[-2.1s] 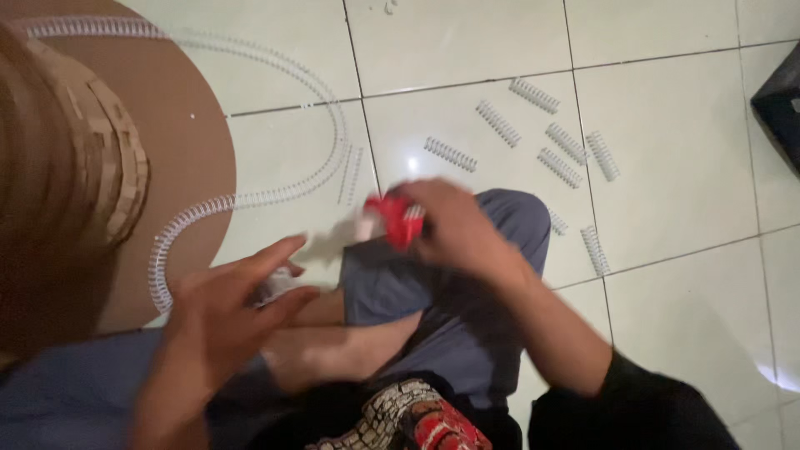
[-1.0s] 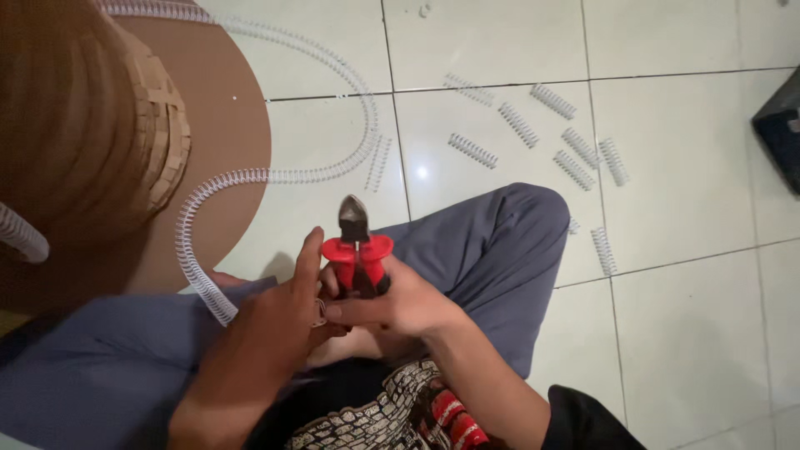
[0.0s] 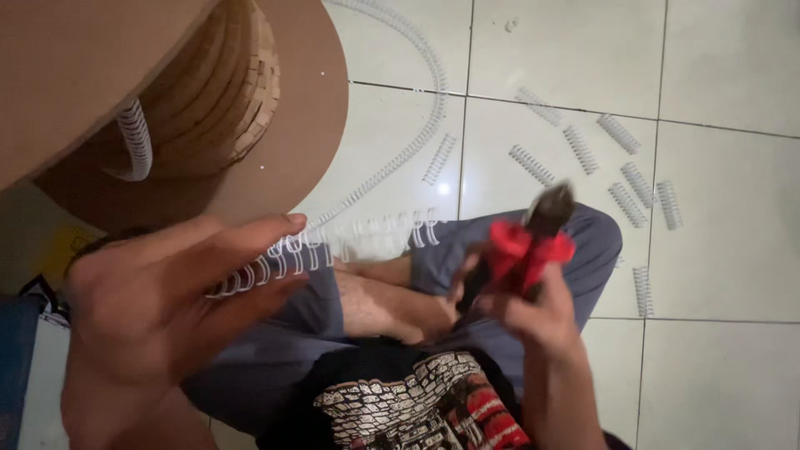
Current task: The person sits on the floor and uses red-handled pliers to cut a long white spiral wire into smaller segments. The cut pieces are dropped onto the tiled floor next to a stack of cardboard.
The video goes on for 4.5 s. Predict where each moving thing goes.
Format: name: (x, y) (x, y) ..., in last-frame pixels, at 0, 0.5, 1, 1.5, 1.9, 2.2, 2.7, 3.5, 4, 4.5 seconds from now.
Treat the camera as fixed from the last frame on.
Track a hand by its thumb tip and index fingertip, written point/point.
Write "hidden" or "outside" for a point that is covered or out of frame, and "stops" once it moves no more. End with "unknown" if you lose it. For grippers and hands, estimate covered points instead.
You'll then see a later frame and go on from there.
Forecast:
red-handled pliers: (530, 247) (463, 315) (447, 336) (443, 338) (433, 342) (417, 340) (412, 343) (404, 350) (398, 319) (404, 308)
long white spiral wire: (294, 260) (338, 280) (344, 287) (348, 289) (345, 288) (356, 295) (361, 289) (368, 276) (363, 253) (379, 229)
left hand: (301, 284)/(299, 229) (281, 355)/(322, 259) (323, 302)/(325, 261) (334, 304)/(340, 266) (348, 298)/(349, 262) (369, 311)/(364, 267) (375, 292)/(370, 261) (374, 268)/(371, 247) (419, 328)/(362, 233) (429, 318)/(368, 219)
right hand: (485, 313)/(471, 272) (479, 397)/(400, 323) (466, 419)/(386, 333) (459, 418)/(367, 329) (451, 423)/(418, 428) (440, 426)/(363, 363) (438, 429)/(367, 361) (430, 432)/(368, 359) (414, 387)/(386, 366) (413, 374)/(417, 359)

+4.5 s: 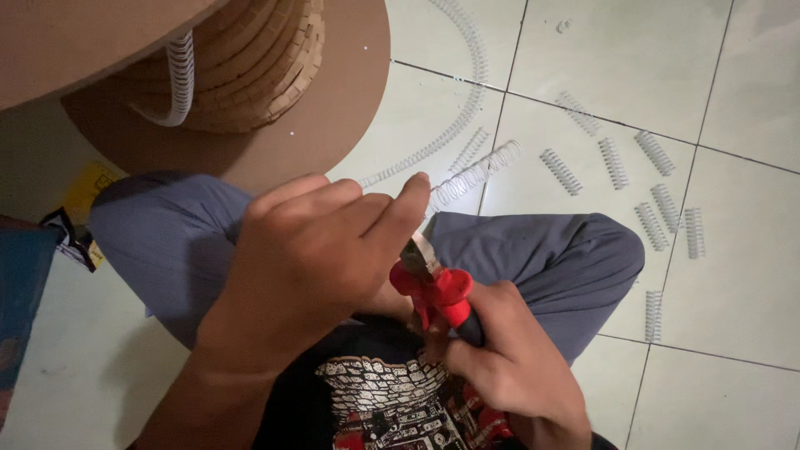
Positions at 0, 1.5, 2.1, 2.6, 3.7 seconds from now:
red-handled pliers: (434, 290) (520, 239) (552, 123) (533, 167) (579, 257)
long white spiral wire: (431, 204) (417, 233) (368, 211) (372, 232) (396, 255)
short white spiral segment: hidden (477, 222) (524, 159) (547, 127) (547, 127)
left hand: (469, 300)/(423, 191) (431, 241)/(437, 224) (396, 224)/(396, 197) (401, 265)/(396, 188) (381, 275)/(386, 270)
right hand: (434, 356)/(441, 341) (494, 259)/(510, 230) (555, 147)/(558, 144) (496, 185)/(489, 172) (498, 284)/(509, 264)

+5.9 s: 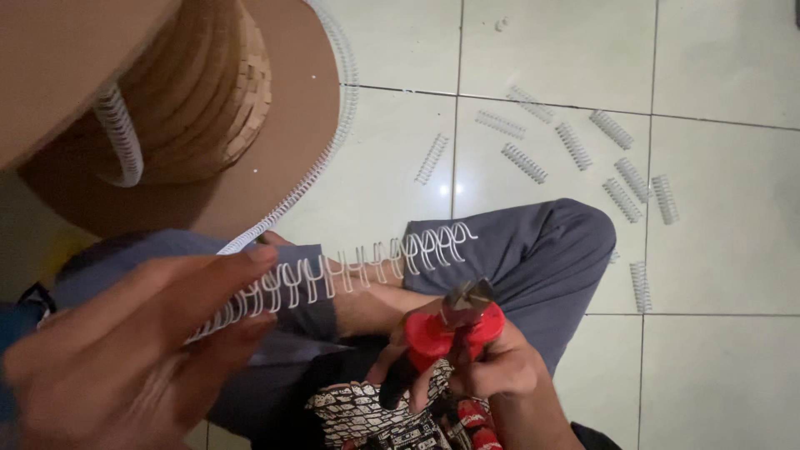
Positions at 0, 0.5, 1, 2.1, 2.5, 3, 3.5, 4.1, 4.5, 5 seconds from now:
red-handled pliers: (455, 329) (451, 339) (437, 337) (422, 345) (422, 352) (413, 348) (407, 352) (407, 319) (408, 314) (411, 307)
long white spiral wire: hidden hidden (316, 294) (338, 296) (338, 287) (348, 283) (346, 285) (354, 263) (357, 257) (361, 253)
right hand: (460, 394)/(402, 351) (456, 401)/(384, 327) (448, 401)/(382, 342) (431, 411)/(398, 413) (433, 415)/(381, 386) (423, 411)/(373, 375) (412, 411)/(399, 416) (411, 368)/(395, 372) (433, 360)/(403, 356) (439, 349)/(386, 305)

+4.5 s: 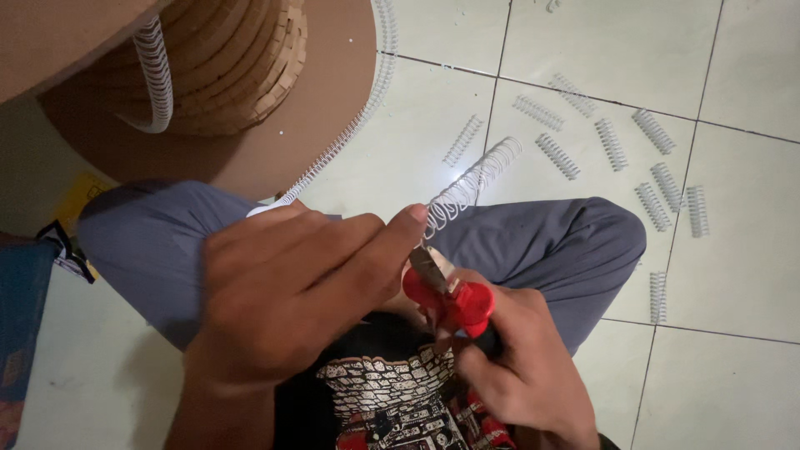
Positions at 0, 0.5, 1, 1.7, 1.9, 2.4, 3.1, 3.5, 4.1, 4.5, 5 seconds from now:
red-handled pliers: (449, 300) (452, 293) (457, 278) (455, 280) (501, 276) (496, 208) (523, 71) (480, 220) (612, 283) (637, 226) (520, 328)
long white spiral wire: (421, 235) (424, 231) (440, 218) (448, 221) (413, 240) (397, 229) (358, 241) (397, 264) (431, 293) (410, 293) (356, 266)
short white spiral segment: hidden hidden hidden (461, 207) (462, 206) (464, 205) (532, 59) stops
left hand: (442, 281)/(422, 226) (410, 239)/(422, 219) (427, 236)/(434, 213) (439, 222)/(450, 203) (427, 214)/(436, 197) (408, 241)/(420, 194) (367, 258)/(374, 220) (402, 268)/(405, 244) (413, 318)/(421, 286) (392, 355)/(420, 294) (345, 364)/(343, 302)
right hand: (471, 350)/(441, 342) (478, 340)/(428, 288) (427, 315)/(440, 278) (417, 321)/(455, 316) (469, 299)/(472, 272) (498, 211)/(499, 187) (510, 99)/(507, 91) (440, 261)/(454, 248) (539, 321)/(557, 308) (553, 274)/(564, 251) (495, 380)/(459, 327)

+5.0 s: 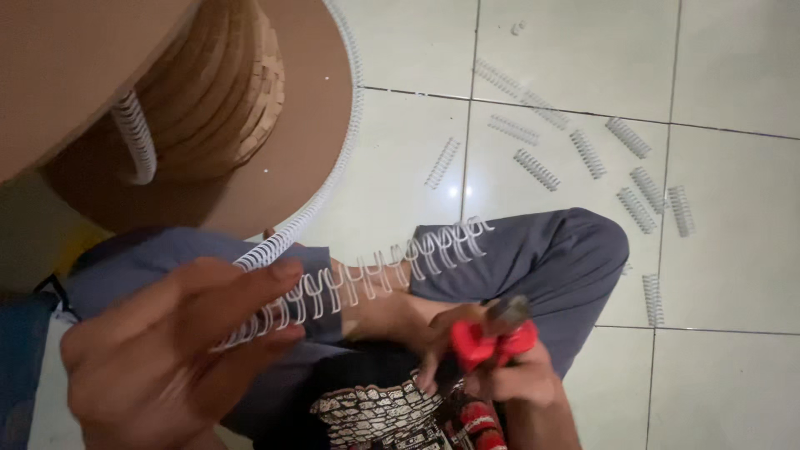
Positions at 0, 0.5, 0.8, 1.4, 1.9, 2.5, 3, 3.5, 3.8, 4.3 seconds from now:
red-handled pliers: (494, 340) (484, 351) (483, 342) (473, 352) (453, 354) (443, 359) stops
long white spiral wire: (312, 294) (344, 310) (351, 314) (363, 311) (365, 312) (374, 313) (374, 305) stops
left hand: (303, 390)/(302, 329) (298, 338)/(321, 328) (314, 332)/(309, 324) outside/(348, 337) outside/(355, 343) (372, 336)/(362, 295) (370, 323)/(362, 296) (362, 325)/(349, 317) (370, 323)/(359, 289) (369, 324)/(357, 294)
right hand: (473, 395)/(435, 344) (477, 415)/(433, 385) (481, 407)/(445, 375) (475, 413)/(452, 385) (461, 418)/(443, 420) (446, 415)/(421, 414) (439, 414)/(438, 421) (442, 408)/(440, 418) (442, 403)/(439, 413) (446, 410)/(442, 416)

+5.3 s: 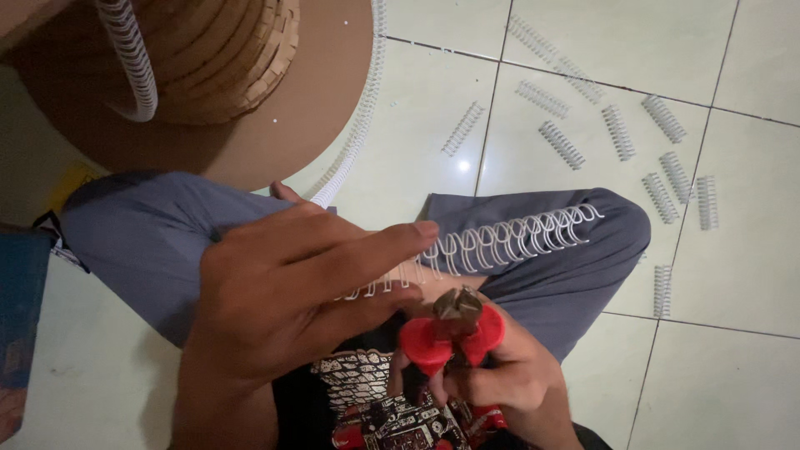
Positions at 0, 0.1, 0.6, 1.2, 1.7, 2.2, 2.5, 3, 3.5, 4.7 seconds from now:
red-handled pliers: (451, 335) (453, 341) (441, 343) (443, 322) (439, 311) (445, 299) (445, 296) (452, 285) (457, 280) (498, 165)
long white spiral wire: (400, 271) (399, 273) (401, 280) (414, 258) (427, 242) (426, 232) (435, 231) (439, 219) (454, 213) (418, 192)
left hand: (414, 289)/(425, 243) (416, 289)/(426, 243) (418, 292)/(427, 243) (422, 266)/(429, 237) (414, 251)/(430, 238) (421, 247)/(425, 225) (415, 242)/(433, 229) (428, 241)/(436, 217) (466, 262)/(452, 219) (438, 201)/(449, 148)
right hand: (446, 397)/(426, 389) (451, 400)/(425, 393) (444, 398)/(429, 400) (435, 369)/(422, 372) (431, 359)/(418, 354) (448, 339)/(446, 344) (457, 345)/(453, 342) (460, 326)/(434, 277) (450, 314)/(456, 307) (506, 179)/(498, 152)

